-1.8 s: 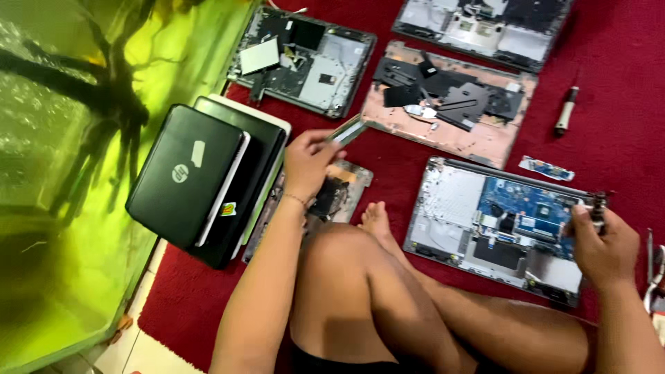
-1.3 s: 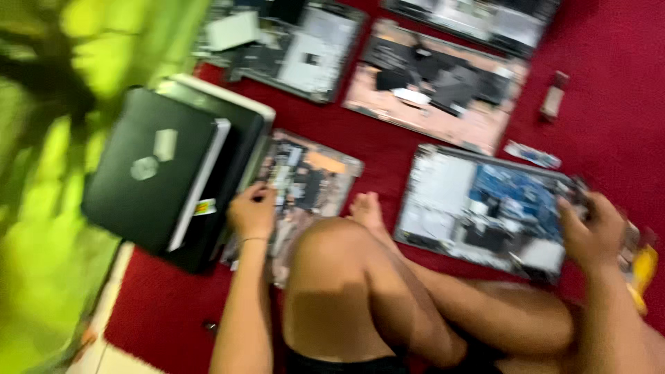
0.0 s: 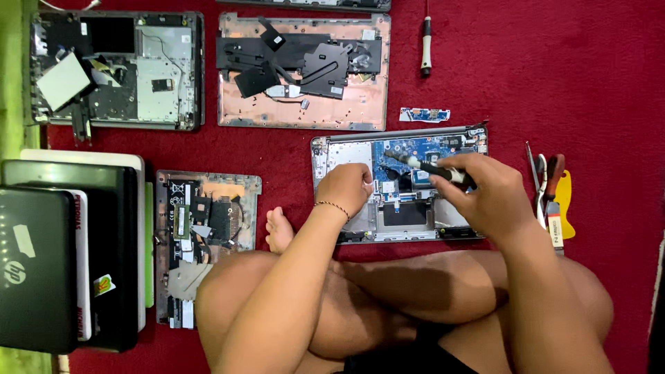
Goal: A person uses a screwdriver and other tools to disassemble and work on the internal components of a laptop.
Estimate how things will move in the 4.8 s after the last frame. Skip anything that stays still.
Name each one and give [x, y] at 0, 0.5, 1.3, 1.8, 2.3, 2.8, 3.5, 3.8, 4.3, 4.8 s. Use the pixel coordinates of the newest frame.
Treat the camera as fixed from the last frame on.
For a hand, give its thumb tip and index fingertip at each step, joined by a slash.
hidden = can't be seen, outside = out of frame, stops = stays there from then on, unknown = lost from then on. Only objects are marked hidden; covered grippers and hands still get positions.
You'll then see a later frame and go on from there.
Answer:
black and silver bit screwdriver: [434, 170] [419, 195] [415, 194] [413, 194] [403, 196] [390, 192] [392, 195] [397, 191] [399, 190] [403, 189]
right hand: [435, 178]/[438, 160] [414, 195]/[426, 192] [409, 196]/[419, 194] [408, 196]/[416, 194] [401, 204]/[407, 195] [394, 199]/[402, 195] [399, 199]/[388, 174] [398, 204]/[401, 173] [401, 202]/[399, 168] [404, 202]/[406, 172]

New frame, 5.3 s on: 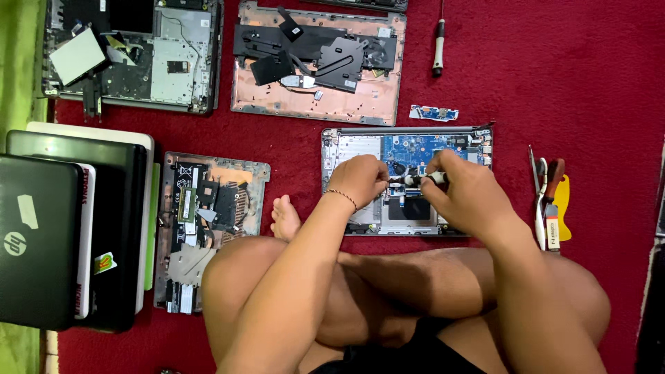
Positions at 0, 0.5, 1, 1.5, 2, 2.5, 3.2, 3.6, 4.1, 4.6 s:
black and silver bit screwdriver: [426, 179] [426, 179] [423, 180] [424, 178] [411, 183] [421, 181] [450, 170] [491, 125] [474, 132] [450, 141]
small white-labelled wireless card: hidden hidden hidden hidden hidden hidden [383, 178] [387, 175] [294, 182] [197, 190]
left hand: [382, 183]/[383, 184] [385, 184]/[385, 182] [384, 186]/[384, 181] [384, 185]/[385, 182] [383, 185]/[385, 183] [384, 186]/[386, 179] [385, 178]/[387, 177] [391, 176]/[389, 183] [355, 151]/[336, 165] [191, 197]/[196, 194]
right hand: [429, 184]/[433, 174] [425, 185]/[431, 175] [424, 185]/[428, 175] [425, 185]/[429, 176] [411, 183]/[415, 177] [419, 186]/[418, 168] [448, 175]/[451, 172] [511, 131]/[517, 133] [490, 137]/[498, 139] [469, 141]/[471, 140]

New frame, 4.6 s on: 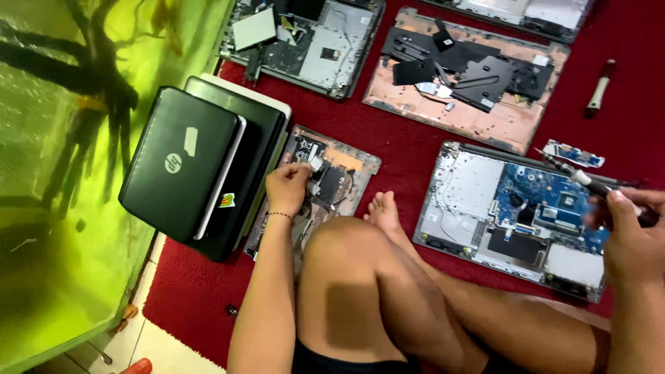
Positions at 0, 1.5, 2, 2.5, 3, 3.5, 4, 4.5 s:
black and silver bit screwdriver: [594, 185] [663, 247] outside outside outside stops
left hand: [309, 168]/[312, 166] [550, 215]/[539, 220] [514, 226]/[507, 226] [532, 224]/[527, 229] [532, 219]/[526, 223] [509, 220]/[513, 215] [513, 216]/[507, 215] [507, 218]/[501, 220]
right hand: [616, 191]/[620, 191] [616, 263]/[608, 240] [577, 222]/[580, 211] outside outside outside outside outside

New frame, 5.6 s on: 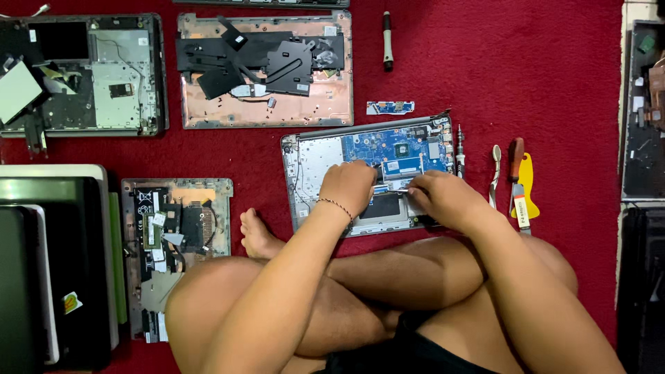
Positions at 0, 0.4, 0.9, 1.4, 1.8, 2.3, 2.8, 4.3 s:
metal tweezers: [400, 190] [398, 190] [398, 192] [410, 188] [418, 173] [433, 149] [455, 135] [464, 134]
blue laptop motherboard: [396, 152] [396, 152] [396, 152] [396, 152] [396, 152] [396, 152] [396, 154] [404, 164]
left hand: [370, 188]/[369, 187] [370, 187]/[370, 186] [373, 194]/[373, 187] [371, 195]/[373, 194] [373, 187]/[372, 191] [367, 174]/[366, 174] [361, 160]/[354, 145] [363, 158]/[361, 154]
right hand: [413, 191]/[410, 189] [410, 190]/[410, 189] [410, 191]/[411, 192] [413, 193]/[414, 189] [420, 186]/[418, 177] [425, 167]/[430, 151] [447, 149]/[450, 138] [462, 146]/[464, 130]

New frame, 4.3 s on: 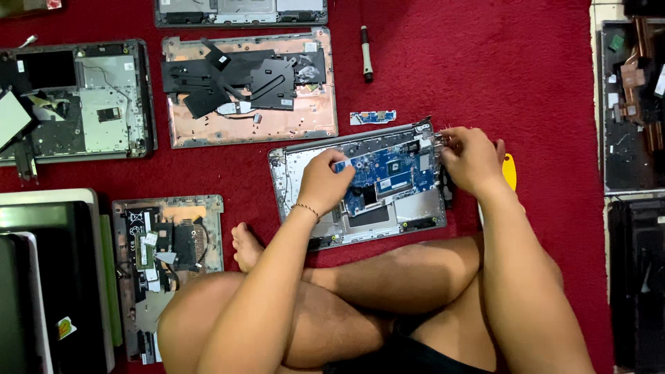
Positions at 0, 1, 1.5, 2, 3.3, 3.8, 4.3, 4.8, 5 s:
metal tweezers: [445, 138] [455, 155] [455, 155] [455, 155] [455, 155] [455, 155] [456, 142] [469, 135] [401, 193]
blue laptop motherboard: [389, 170] [405, 214] [396, 225] [389, 232] [404, 231] [402, 231] [399, 231] [392, 231] [392, 230]
left hand: [348, 167]/[346, 163] [355, 243]/[362, 234] [382, 252]/[388, 258] [382, 246]/[416, 268] [377, 251]/[374, 233] [377, 248]/[370, 229] [377, 249]/[355, 242] [353, 248]/[338, 234] [358, 247]/[346, 231]
right hand: [444, 150]/[445, 134] [459, 222]/[464, 213] [458, 237]/[463, 234] [403, 210]/[402, 200] [348, 214]/[354, 212] [354, 208]/[351, 212] [453, 158]/[465, 145] [481, 142]/[481, 144] [412, 198]/[410, 189]

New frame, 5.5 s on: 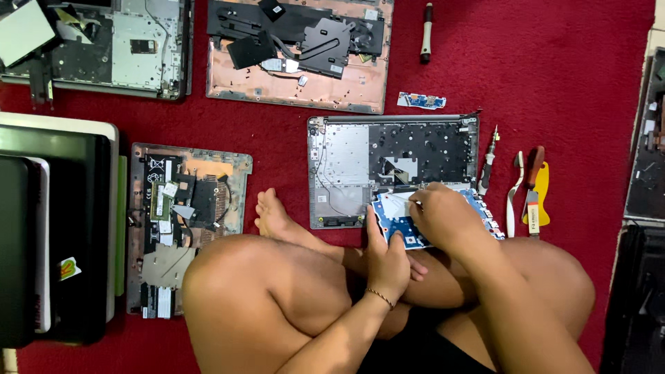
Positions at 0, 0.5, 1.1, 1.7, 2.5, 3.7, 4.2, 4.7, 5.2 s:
metal tweezers: [412, 202] [404, 204] [402, 206] [399, 197] [404, 193] [584, 164] [589, 134] [530, 116] [503, 130]
blue laptop motherboard: [432, 218] [435, 218] [437, 219] [436, 220] [436, 220] [445, 184] [435, 116] [421, 94] [419, 111]
left hand: [396, 233]/[369, 209] [396, 235]/[369, 208] [397, 238]/[371, 208] [397, 236]/[372, 205] [399, 236]/[371, 209] [371, 190]/[345, 153] [364, 117]/[363, 110] [354, 105]/[354, 89] [362, 117]/[360, 96]
right hand: [415, 203]/[414, 202] [407, 205]/[407, 204] [405, 206]/[407, 207] [405, 197]/[407, 199] [410, 198]/[408, 200] [508, 179]/[565, 174] [507, 125]/[540, 161] [477, 114]/[510, 142] [466, 135]/[492, 152]

